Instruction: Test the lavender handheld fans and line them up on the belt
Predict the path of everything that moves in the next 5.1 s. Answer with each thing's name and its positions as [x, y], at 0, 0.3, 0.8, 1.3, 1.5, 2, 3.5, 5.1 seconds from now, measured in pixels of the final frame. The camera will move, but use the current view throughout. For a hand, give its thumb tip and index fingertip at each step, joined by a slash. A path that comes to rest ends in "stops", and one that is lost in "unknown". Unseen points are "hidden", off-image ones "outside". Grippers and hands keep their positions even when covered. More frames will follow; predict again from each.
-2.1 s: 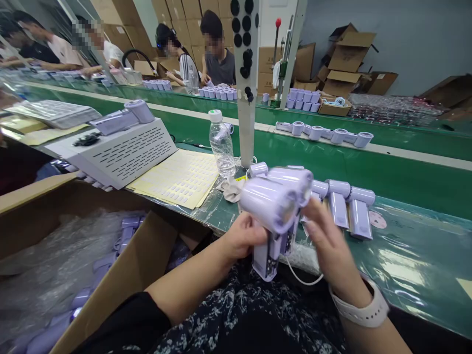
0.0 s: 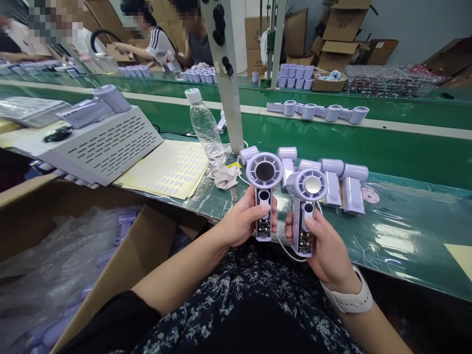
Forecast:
lavender handheld fan: [264, 192] [262, 191] [268, 191] [273, 202] [278, 207] [274, 209] [293, 214] [238, 194]
lavender handheld fan: [305, 205] [308, 206] [314, 204] [322, 207] [333, 205] [323, 206] [342, 222] hidden
left hand: [274, 206]/[269, 197] [273, 204]/[270, 192] [280, 206]/[270, 197] [269, 200]/[267, 198] [273, 208]/[269, 204] [269, 209]/[266, 203] [291, 225]/[290, 201] [230, 165]/[225, 147]
right hand: [303, 213]/[295, 214] [305, 215]/[297, 213] [310, 213]/[304, 213] [326, 213]/[309, 212] [333, 216]/[315, 208] [328, 216]/[307, 210] [355, 212]/[336, 208] unknown

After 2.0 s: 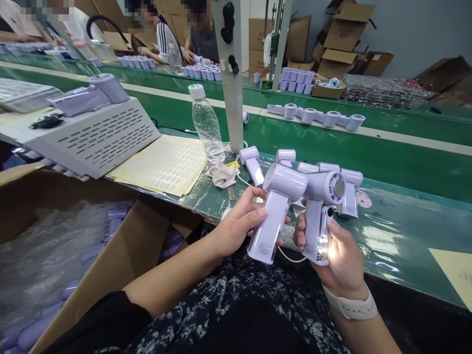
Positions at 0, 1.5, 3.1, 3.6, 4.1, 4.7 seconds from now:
lavender handheld fan: [275, 208] [294, 215] [241, 192] [328, 208] [466, 194] [455, 204]
lavender handheld fan: [321, 208] [338, 225] hidden [322, 257] outside outside
lavender handheld fan: [252, 164] [252, 164] [252, 164] [252, 164] [246, 161] [247, 155]
lavender handheld fan: [246, 118] [246, 118] [246, 118] [246, 118] [246, 118] [245, 83]
left hand: [269, 209]/[266, 203] [291, 225]/[290, 202] [236, 162]/[230, 145] [327, 238]/[326, 175] [260, 175]/[254, 174] [251, 174]/[247, 158]
right hand: [327, 217]/[306, 212] [352, 215]/[334, 210] unknown

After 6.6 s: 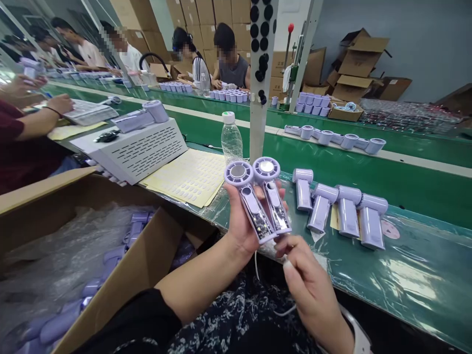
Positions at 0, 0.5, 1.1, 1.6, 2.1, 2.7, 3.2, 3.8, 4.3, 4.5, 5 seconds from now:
lavender handheld fan: [248, 197] [257, 212] [214, 227] [229, 232] [219, 234] [231, 245] [272, 239] [280, 215] [280, 220] [281, 219] [275, 215]
lavender handheld fan: [271, 192] [288, 195] [229, 212] [223, 223] [215, 227] [224, 246] [277, 240] [343, 232] [336, 232] stops
white charging cable: [279, 314] [281, 300] [286, 280] stops
small grey wiping cloth: hidden hidden [248, 190] [270, 212] [281, 169] [242, 204] hidden hidden hidden hidden [276, 190]
left hand: [227, 181]/[261, 205] [235, 206]/[272, 219] [191, 213]/[226, 230] [201, 214]/[240, 242] [195, 210]/[230, 240] [213, 216]/[239, 251] [244, 252]/[254, 216] [295, 241]/[292, 222] [291, 243]/[291, 224] [293, 241]/[291, 225] [286, 230]/[285, 220]
right hand: [287, 258]/[286, 280] [287, 248]/[283, 269] [250, 188]/[246, 192] [259, 202]/[261, 179] [269, 159]/[264, 170] [225, 190]/[230, 201] unknown

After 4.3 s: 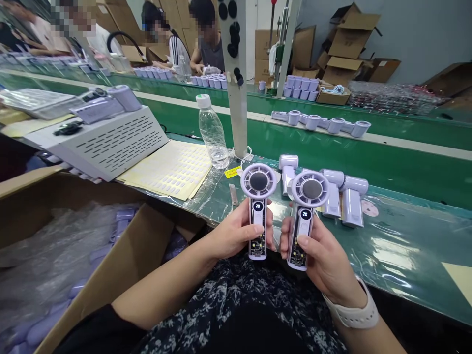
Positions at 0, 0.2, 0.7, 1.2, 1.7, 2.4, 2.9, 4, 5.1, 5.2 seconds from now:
lavender handheld fan: [258, 206] [261, 205] [254, 202] [256, 201] [265, 210] [268, 209] [279, 218] [270, 251] [265, 180] [300, 204]
lavender handheld fan: [305, 213] [308, 214] [306, 211] [314, 216] [308, 223] [318, 225] [325, 229] [317, 260] hidden hidden
left hand: [266, 228]/[270, 210] [269, 226]/[271, 210] [263, 216]/[264, 206] [265, 216]/[268, 204] [259, 200]/[263, 199] [275, 214]/[280, 213] [278, 224]/[280, 200] [272, 251]/[267, 224] [261, 161]/[248, 127] [310, 205]/[287, 150]
right hand: [295, 231]/[291, 221] [294, 232]/[291, 220] [300, 225]/[293, 215] [299, 225]/[292, 218] [319, 218]/[294, 219] [321, 214]/[303, 226] [333, 215]/[316, 209] [302, 273]/[348, 226] unknown

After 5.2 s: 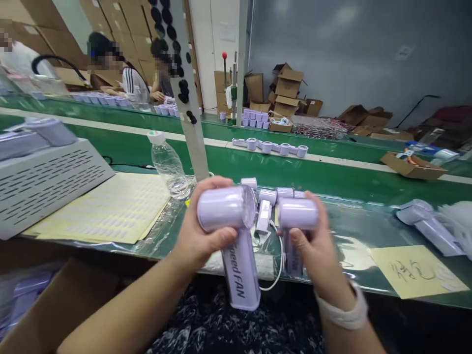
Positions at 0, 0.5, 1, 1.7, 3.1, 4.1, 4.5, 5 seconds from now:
lavender handheld fan: [232, 236] [371, 212] [380, 220] stops
lavender handheld fan: [265, 208] [267, 203] [246, 199] [215, 228] [183, 227] [203, 221] [209, 218] [218, 226]
lavender handheld fan: [301, 195] [301, 195] [311, 210] [227, 216] [199, 215] [209, 207] [255, 229] [232, 240]
lavender handheld fan: [249, 185] [250, 187] [246, 189] [238, 194] stops
white charging cable: [270, 287] [270, 287] [270, 287] [264, 293] [223, 336] [262, 281] [262, 281] hidden
left hand: [244, 234]/[228, 187] [272, 218]/[260, 204] [243, 219]/[239, 198] [198, 220]/[226, 224] [144, 219]/[196, 226] unknown
right hand: [297, 245]/[307, 196] [371, 219]/[385, 207] [298, 210]/[302, 211] [261, 220]/[260, 220] [211, 274]/[210, 291] [238, 240]/[238, 215] [262, 240]/[259, 228] [249, 246]/[247, 236]

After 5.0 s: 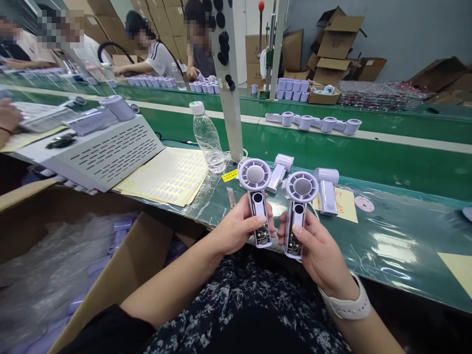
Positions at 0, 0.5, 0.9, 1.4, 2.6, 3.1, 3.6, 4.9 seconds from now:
lavender handheld fan: [257, 198] [258, 199] [263, 204] [261, 202] [273, 214] [275, 214] [283, 219] hidden
lavender handheld fan: [299, 208] [302, 216] [299, 215] [302, 216] [314, 223] [325, 229] [320, 228] hidden
left hand: [269, 217]/[266, 200] [269, 212]/[267, 201] [272, 214]/[269, 210] [273, 214]/[269, 207] [283, 231]/[281, 210] [277, 217]/[281, 204] [281, 222]/[279, 210] unknown
right hand: [291, 221]/[286, 211] [296, 224]/[289, 218] [296, 222]/[289, 218] [297, 223]/[291, 219] [323, 216]/[306, 219] [338, 218]/[318, 214] [323, 214]/[311, 208] unknown

